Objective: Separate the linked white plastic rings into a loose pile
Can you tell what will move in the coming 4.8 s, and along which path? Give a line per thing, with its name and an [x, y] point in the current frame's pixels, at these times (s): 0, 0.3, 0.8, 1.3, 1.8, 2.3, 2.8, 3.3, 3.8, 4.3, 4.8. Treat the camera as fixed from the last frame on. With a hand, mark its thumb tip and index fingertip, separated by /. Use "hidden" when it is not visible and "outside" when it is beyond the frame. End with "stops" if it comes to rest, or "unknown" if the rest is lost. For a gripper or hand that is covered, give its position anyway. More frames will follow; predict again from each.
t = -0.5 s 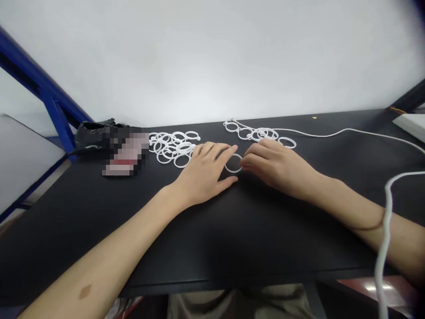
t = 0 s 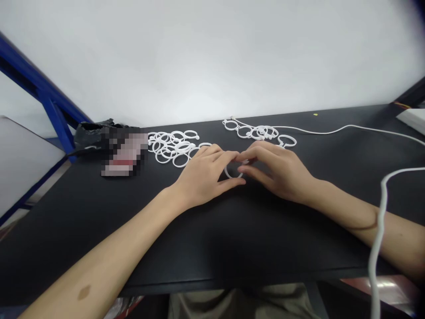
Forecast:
white plastic ring: [230, 125] [230, 125] [230, 125] [228, 132] [225, 140] [222, 149] [227, 162] [231, 166] [232, 167] [231, 168] hidden
left hand: [243, 181]/[238, 161] [248, 186]/[239, 165] [243, 177]/[237, 163] [201, 152]/[212, 138] [200, 154]/[209, 140] [228, 159]/[220, 129] [233, 166]/[235, 146] [239, 173]/[242, 151] [239, 173]/[243, 155] [238, 174]/[242, 156] [212, 148]/[217, 132]
right hand: [241, 169]/[239, 163] [243, 167]/[243, 170] [241, 161]/[240, 164] [216, 130]/[217, 123] [220, 126]/[215, 128] [231, 147]/[220, 147] [238, 165]/[233, 156] [239, 165]/[237, 168] [244, 164]/[238, 170] [241, 167]/[239, 172] [229, 140]/[225, 120]

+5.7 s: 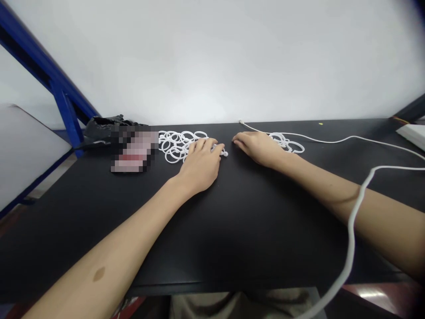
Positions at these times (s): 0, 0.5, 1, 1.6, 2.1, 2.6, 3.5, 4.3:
white plastic ring: hidden hidden hidden [259, 155] [263, 174] [257, 178] [242, 155] [241, 157]
left hand: [218, 157]/[222, 146] [220, 157]/[222, 147] [220, 157]/[222, 147] [251, 172]/[244, 142] [265, 185]/[264, 177] [264, 192]/[258, 185] [256, 165]/[250, 155] [254, 167]/[245, 159]
right hand: [236, 143]/[234, 143] [241, 141]/[240, 143] [238, 144]/[237, 145] [253, 137]/[253, 150] [263, 148]/[260, 174] [258, 158]/[262, 185] [251, 147]/[249, 152] [247, 146]/[248, 155]

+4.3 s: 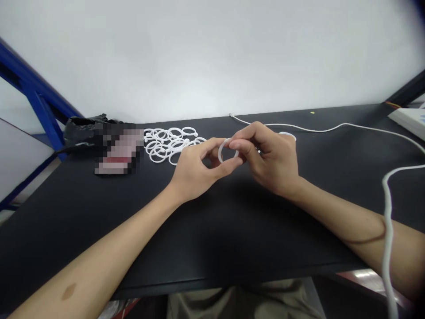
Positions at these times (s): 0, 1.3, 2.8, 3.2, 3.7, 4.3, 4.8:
white plastic ring: hidden hidden [249, 147] [249, 147] [249, 147] [238, 154] [230, 152]
left hand: [241, 160]/[234, 152] [243, 158]/[233, 150] [217, 160]/[221, 141] [218, 160]/[222, 144] [218, 161]/[221, 145] [218, 161]/[222, 146] [222, 164]/[224, 145]
right hand: [232, 138]/[234, 149] [231, 144]/[226, 152] [243, 130]/[240, 134] [246, 126]/[242, 135] [254, 130]/[249, 135] [251, 151]/[250, 147] [246, 154]/[246, 152]

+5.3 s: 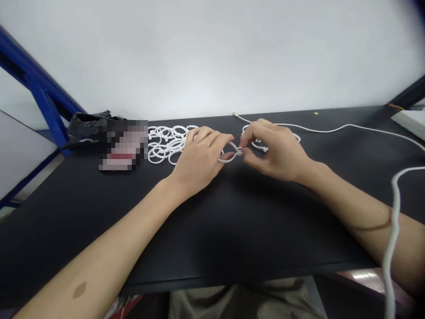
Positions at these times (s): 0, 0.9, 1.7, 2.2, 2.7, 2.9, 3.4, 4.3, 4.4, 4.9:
white plastic ring: [228, 152] [238, 152] [224, 142] hidden hidden hidden hidden hidden hidden hidden
white plastic ring: hidden hidden hidden hidden [239, 132] [235, 133] [234, 138] [233, 145] [233, 143] [207, 123]
left hand: [232, 152]/[232, 143] [246, 159]/[233, 145] [227, 151]/[223, 135] [215, 148]/[209, 132] [228, 140]/[229, 144] [229, 138]/[233, 143] [234, 145]/[235, 152] [234, 151]/[237, 157] [232, 148]/[234, 154] [209, 132]/[214, 133]
right hand: [245, 151]/[245, 151] [231, 150]/[231, 150] [238, 139]/[236, 127] [245, 143]/[234, 144] [239, 143]/[232, 146] [239, 146]/[238, 156] [238, 136]/[233, 128] [241, 134]/[241, 140] [242, 131]/[241, 137] [270, 124]/[266, 127]

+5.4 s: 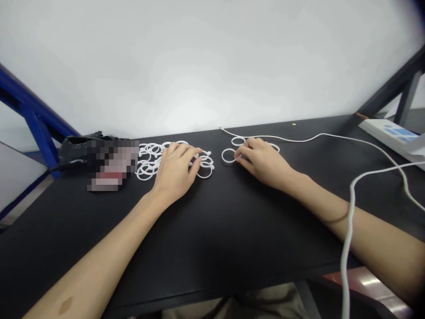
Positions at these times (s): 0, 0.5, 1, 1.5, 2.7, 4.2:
white plastic ring: [230, 155] [215, 161] [218, 163] [200, 150] hidden hidden
white plastic ring: [238, 141] [238, 141] [238, 141] [238, 141] [216, 162] hidden
left hand: [199, 158]/[202, 153] [220, 171]/[218, 168] [222, 172]/[221, 170] [201, 159]/[207, 158] [218, 171]/[219, 172] [226, 179]/[221, 152]
right hand: [239, 158]/[237, 158] [226, 165]/[221, 159] [231, 157]/[227, 160] [237, 152]/[236, 145] [229, 160]/[224, 161] [228, 164]/[221, 164]

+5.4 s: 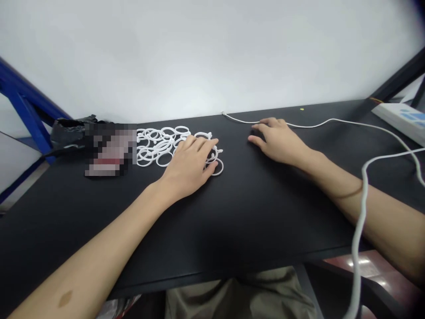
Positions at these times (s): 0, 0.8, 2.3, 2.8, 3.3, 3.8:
white plastic ring: hidden [260, 138] hidden [226, 156] hidden hidden
left hand: [215, 159]/[217, 141] [215, 160]/[217, 144] [222, 158]/[224, 140] [232, 165]/[229, 145] [202, 143]/[199, 125] [195, 139]/[187, 131]
right hand: [249, 137]/[251, 128] [241, 140]/[240, 139] [234, 154]/[220, 154] [230, 150]/[232, 155] [217, 164]/[223, 128] [194, 163]/[203, 132]

